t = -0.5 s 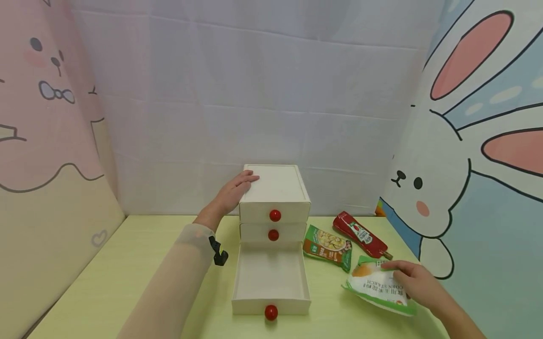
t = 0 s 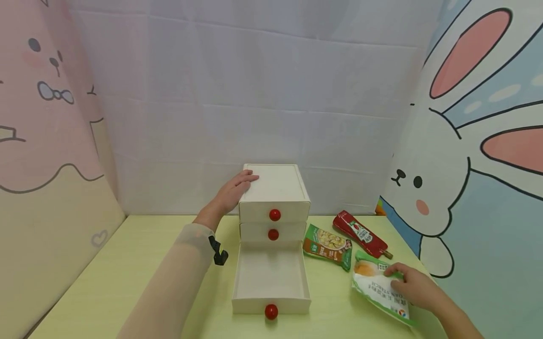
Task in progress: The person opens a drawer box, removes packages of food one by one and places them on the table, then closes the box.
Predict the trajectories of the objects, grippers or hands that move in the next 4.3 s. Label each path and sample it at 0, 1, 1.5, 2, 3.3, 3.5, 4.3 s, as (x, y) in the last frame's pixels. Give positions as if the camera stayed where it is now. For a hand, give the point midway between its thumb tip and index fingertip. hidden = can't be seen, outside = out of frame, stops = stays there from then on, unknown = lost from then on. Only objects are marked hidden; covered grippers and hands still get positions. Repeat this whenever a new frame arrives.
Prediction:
white drawer with red knob: (271, 282) (271, 282) (271, 282) (271, 282) (272, 281) (272, 280) (274, 266)
right hand: (385, 279) (386, 271) (332, 259) (281, 293) (265, 319) (265, 318) (268, 289)

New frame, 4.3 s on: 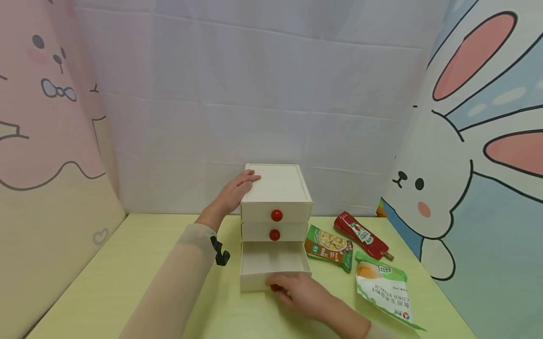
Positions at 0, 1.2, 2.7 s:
white drawer with red knob: (275, 266) (273, 256) (272, 250)
right hand: (270, 289) (267, 268) (267, 255)

